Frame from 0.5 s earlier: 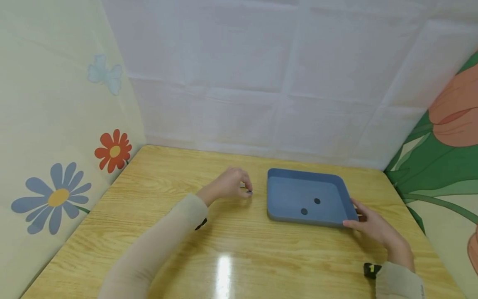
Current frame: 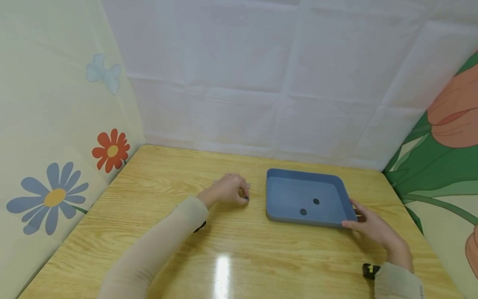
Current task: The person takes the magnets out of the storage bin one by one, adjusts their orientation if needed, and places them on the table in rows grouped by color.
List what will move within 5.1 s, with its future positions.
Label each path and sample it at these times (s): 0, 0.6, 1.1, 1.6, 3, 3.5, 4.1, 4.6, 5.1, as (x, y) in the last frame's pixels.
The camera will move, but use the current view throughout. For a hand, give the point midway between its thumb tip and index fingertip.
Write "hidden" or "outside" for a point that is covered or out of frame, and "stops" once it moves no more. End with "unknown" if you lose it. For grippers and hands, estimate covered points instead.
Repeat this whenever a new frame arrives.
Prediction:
round black magnet: (303, 212) (303, 212) (303, 212) (303, 212) (303, 212) (304, 213) (306, 205) (299, 200) (281, 196)
left hand: (240, 201) (241, 203) (244, 195) (256, 191) (294, 211) (298, 214) (299, 208) (292, 202) (275, 198)

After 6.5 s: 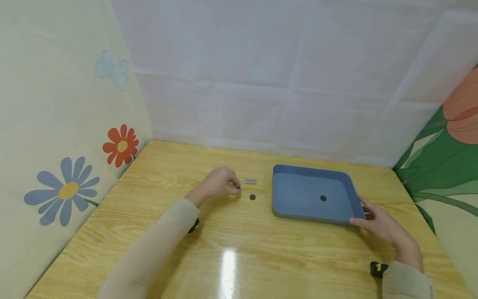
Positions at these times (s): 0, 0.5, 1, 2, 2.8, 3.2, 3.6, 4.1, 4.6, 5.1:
left hand: (232, 191) (229, 196) (232, 193) (268, 185) (291, 189) (301, 193) (309, 196) (318, 198) stops

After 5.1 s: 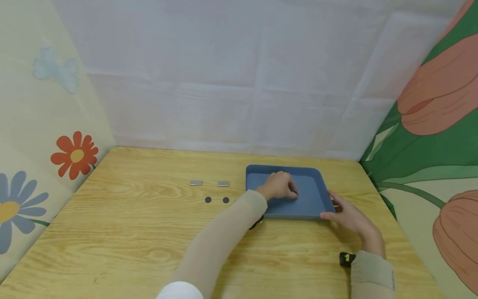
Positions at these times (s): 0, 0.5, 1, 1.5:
round black magnet: (297, 195) (297, 187) (296, 185) (283, 186)
left hand: (290, 195) (290, 191) (290, 188) (276, 190)

